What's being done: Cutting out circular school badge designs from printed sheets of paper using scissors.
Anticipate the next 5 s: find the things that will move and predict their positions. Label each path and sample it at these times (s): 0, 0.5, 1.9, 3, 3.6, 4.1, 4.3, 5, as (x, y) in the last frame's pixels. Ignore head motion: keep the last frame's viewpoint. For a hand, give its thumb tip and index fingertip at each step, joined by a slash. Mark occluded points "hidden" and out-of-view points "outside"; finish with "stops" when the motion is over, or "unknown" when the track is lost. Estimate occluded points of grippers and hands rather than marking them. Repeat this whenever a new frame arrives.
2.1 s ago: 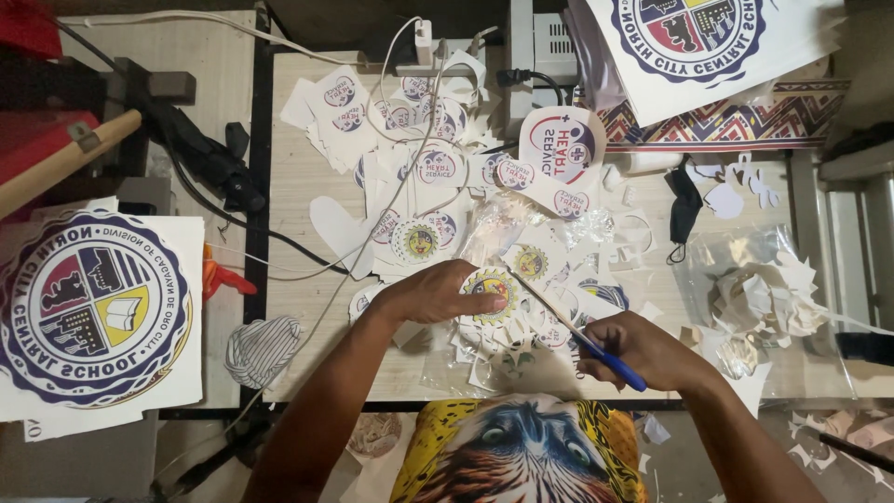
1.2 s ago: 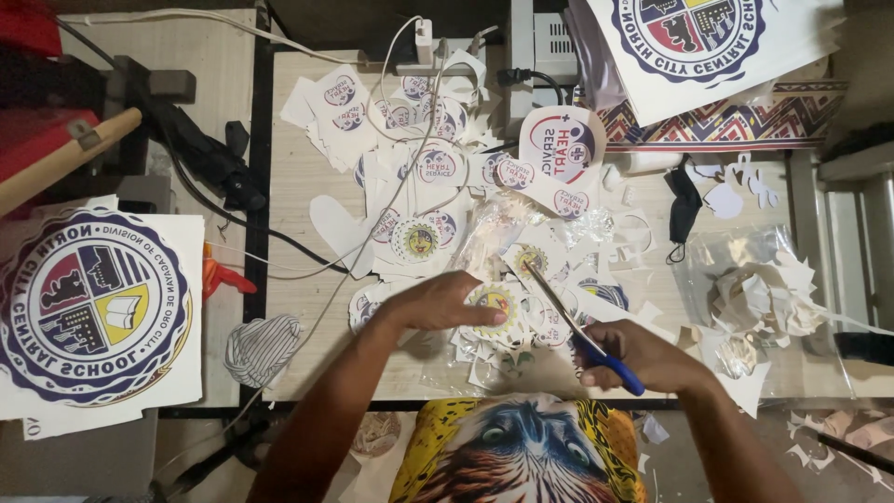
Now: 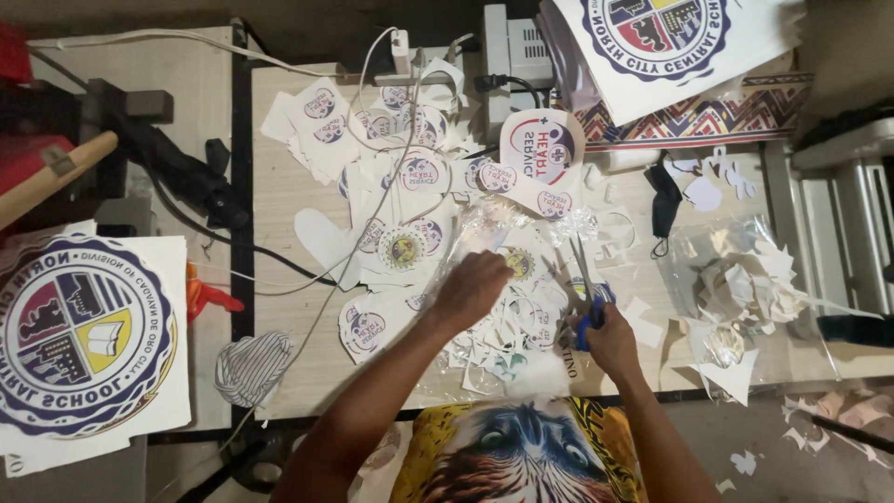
blue-handled scissors: (588, 295) (584, 290) (544, 292) (522, 319) (527, 319) (535, 315) (540, 317) (554, 318)
yellow badge print on white paper: (515, 264) (519, 264) (505, 328) (484, 271) (484, 270) (481, 269) (479, 268) (472, 269)
left hand: (497, 279)/(503, 274) (508, 278)/(516, 269) (510, 334)/(517, 343) (504, 278)/(508, 277) (496, 274)/(504, 284) (492, 274)/(497, 281) (493, 276)/(496, 284) (484, 279)/(488, 286)
right hand: (575, 321)/(587, 315) (579, 317)/(588, 308) (528, 327)/(533, 319) (501, 360)/(503, 351) (512, 358)/(514, 358) (525, 355)/(530, 355) (532, 354)/(536, 355) (556, 358)/(564, 359)

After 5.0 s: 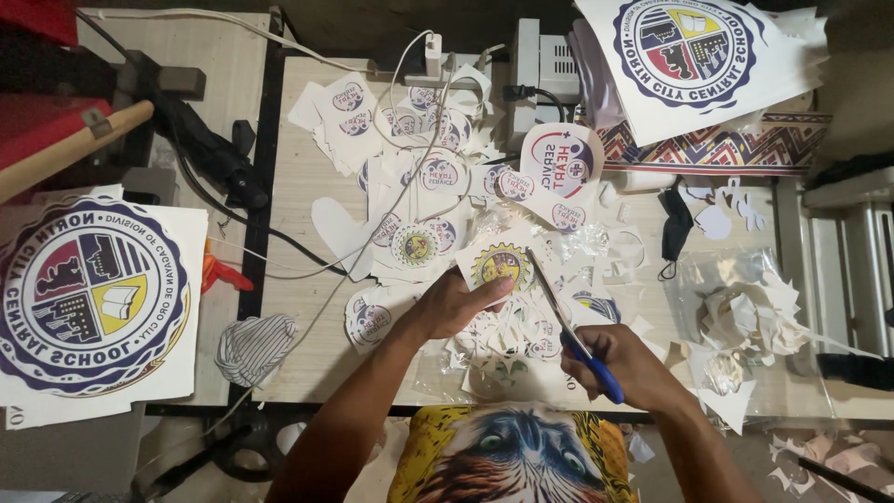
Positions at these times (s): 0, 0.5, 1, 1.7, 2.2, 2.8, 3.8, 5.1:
blue-handled scissors: (566, 328) (550, 324) (534, 329) (540, 321) (548, 322) (563, 326) (535, 329) (552, 321)
yellow badge print on white paper: (499, 268) (507, 249) (500, 258) (510, 268) (507, 268) (501, 269) (496, 257) (511, 270)
left hand: (505, 281)/(506, 290) (527, 304)/(522, 275) (505, 264)/(511, 281) (519, 283)/(524, 286) (517, 274)/(512, 303) (509, 279)/(504, 306) (500, 255)/(512, 267) (521, 275)/(512, 305)
right hand: (564, 367)/(571, 369) (541, 361)/(543, 363) (516, 364)/(524, 367) (527, 357)/(530, 360) (537, 354)/(543, 362) (558, 364)/(565, 369) (520, 366)/(528, 370) (542, 355)/(548, 361)

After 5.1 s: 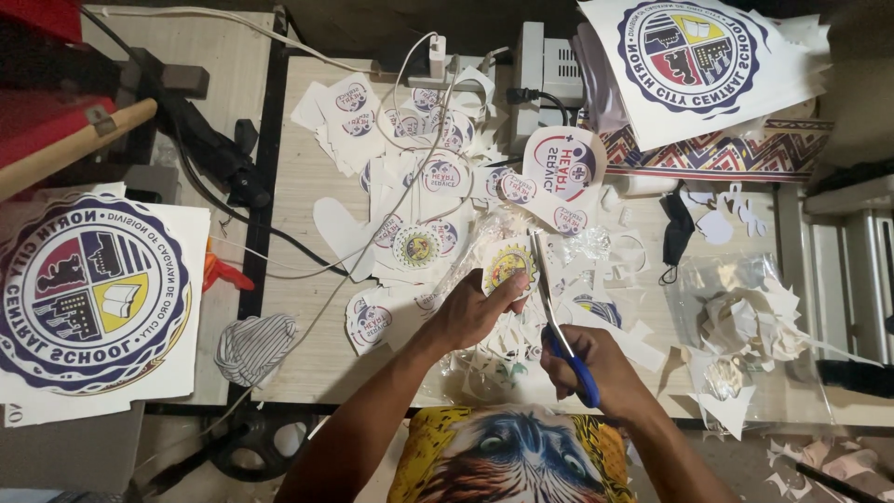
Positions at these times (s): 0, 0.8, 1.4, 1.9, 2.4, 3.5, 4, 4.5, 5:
blue-handled scissors: (552, 323) (573, 329) (538, 330) (546, 322) (551, 323) (571, 327) (581, 332) (547, 332) (551, 326)
yellow badge print on white paper: (511, 271) (501, 277) (495, 254) (513, 268) (513, 269) (509, 273) (502, 273) (506, 262) (516, 274)
left hand: (522, 276)/(512, 306) (511, 284)/(515, 294) (510, 261)/(517, 282) (521, 276)/(516, 309) (521, 276)/(514, 310) (515, 285)/(507, 314) (510, 289)/(504, 303) (509, 263)/(520, 271) (521, 279)/(515, 301)
right hand: (541, 357)/(548, 362) (571, 370)/(580, 372) (524, 364)/(531, 369) (525, 357)/(528, 353) (535, 356)/(542, 361) (566, 367)/(571, 369) (581, 372)/(588, 372) (530, 369)/(539, 372) (536, 361)/(542, 365)

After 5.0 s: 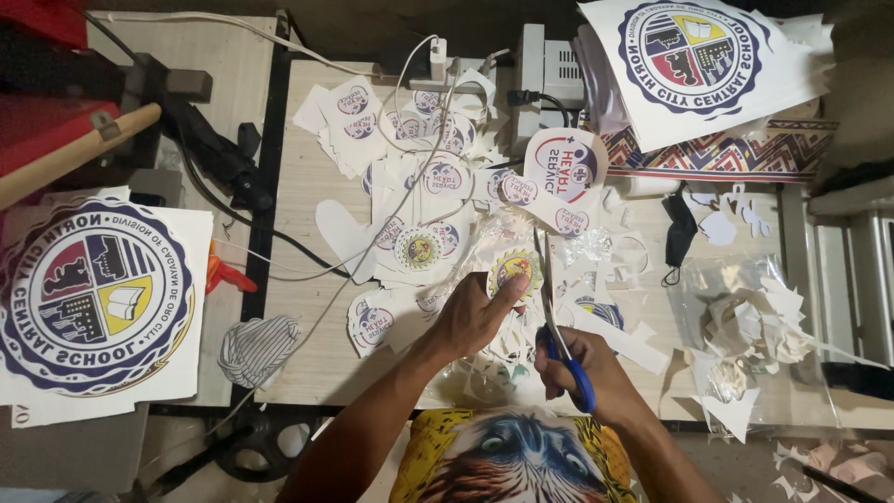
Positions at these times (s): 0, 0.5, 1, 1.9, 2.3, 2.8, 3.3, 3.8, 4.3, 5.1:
blue-handled scissors: (552, 326) (562, 329) (576, 332) (565, 332) (568, 333) (568, 334) (569, 334) (562, 306) (577, 314) (583, 312)
yellow badge print on white paper: (515, 274) (512, 277) (507, 279) (514, 301) (513, 301) (514, 303) (512, 305) (510, 325) (416, 252) (422, 248)
left hand: (521, 279)/(515, 301) (519, 281)/(514, 306) (513, 288)/(519, 288) (522, 309)/(515, 322) (520, 309)/(517, 323) (521, 311)/(514, 328) (519, 314)/(512, 330) (509, 320)/(507, 319) (412, 253)/(400, 243) outside
right hand: (537, 361)/(542, 365) (553, 369)/(560, 371) (575, 375)/(579, 377) (564, 382)/(572, 376) (562, 383)/(570, 376) (565, 383)/(572, 376) (566, 379)/(575, 377) (538, 340)/(539, 326) (557, 337)/(560, 340) (569, 325)/(572, 325)

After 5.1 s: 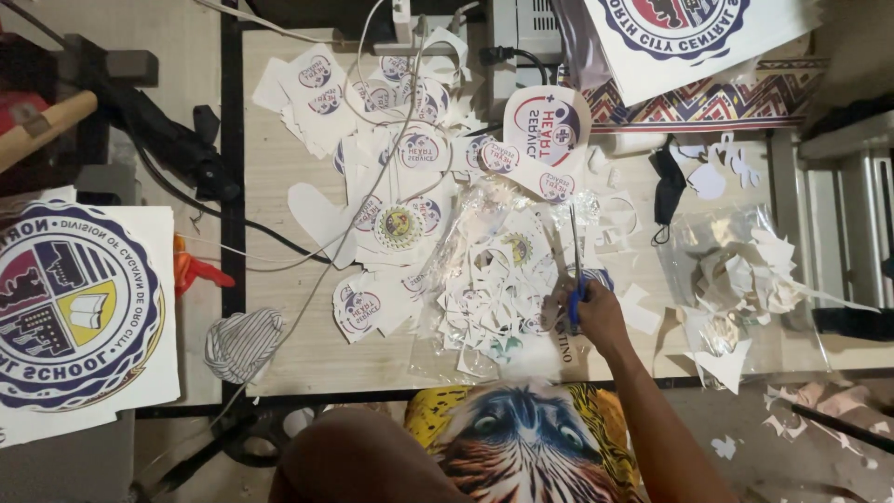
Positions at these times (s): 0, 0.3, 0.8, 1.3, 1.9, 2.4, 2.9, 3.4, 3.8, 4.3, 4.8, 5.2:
blue-handled scissors: (577, 278) (579, 277) (581, 275) (580, 275) (582, 271) (562, 272) (564, 292) (534, 320) (534, 321) (537, 315) (545, 314) (555, 315)
yellow badge print on white paper square: (514, 249) (514, 249) (514, 249) (520, 248) (482, 244) (514, 292) (486, 265) (495, 262) (498, 268) (492, 262) stops
left hand: outside (624, 305)/(635, 314) (526, 251)/(509, 228) (516, 240)/(511, 241) (471, 260)/(459, 249) (492, 288)/(509, 292) (499, 271)/(497, 254) (508, 268)/(509, 253) (510, 278)/(509, 267) (509, 279)/(513, 256) (500, 270)/(498, 254) (495, 282)/(510, 259)
right hand: (563, 292)/(566, 292) (564, 295)/(569, 295) (565, 293)/(570, 293) (564, 292)/(572, 295) (561, 291)/(565, 290) (538, 308)/(545, 295) (535, 325)/(538, 314) (515, 371)/(522, 357) (515, 363)/(519, 356) (520, 352)/(524, 351) (535, 354)/(546, 358) (548, 354)/(559, 359)

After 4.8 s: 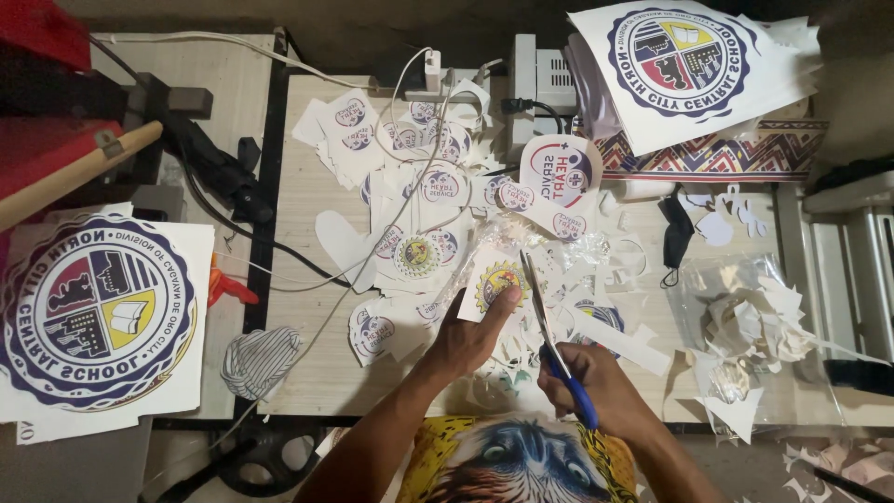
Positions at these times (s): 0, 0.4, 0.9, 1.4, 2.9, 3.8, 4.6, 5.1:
blue-handled scissors: (549, 342) (559, 344) (571, 347) (569, 343) (580, 340) (589, 302) (544, 358) (545, 344)
yellow badge print on white paper square: (497, 288) (497, 288) (496, 290) (500, 278) hidden (530, 320) (472, 260) (500, 292)
left hand: (507, 297)/(506, 282) (502, 309)/(517, 286) (509, 302)/(507, 285) (509, 301)/(512, 282) (511, 337)/(520, 301) (507, 310)/(506, 313) (479, 268)/(486, 264) (509, 302)/(508, 290)
right hand: (538, 380)/(549, 386) (551, 382)/(561, 388) (571, 387)/(584, 388) (563, 385)/(567, 383) (559, 355)/(560, 362) (556, 327)/(561, 319) (535, 403)/(535, 389) (532, 392)/(535, 384)

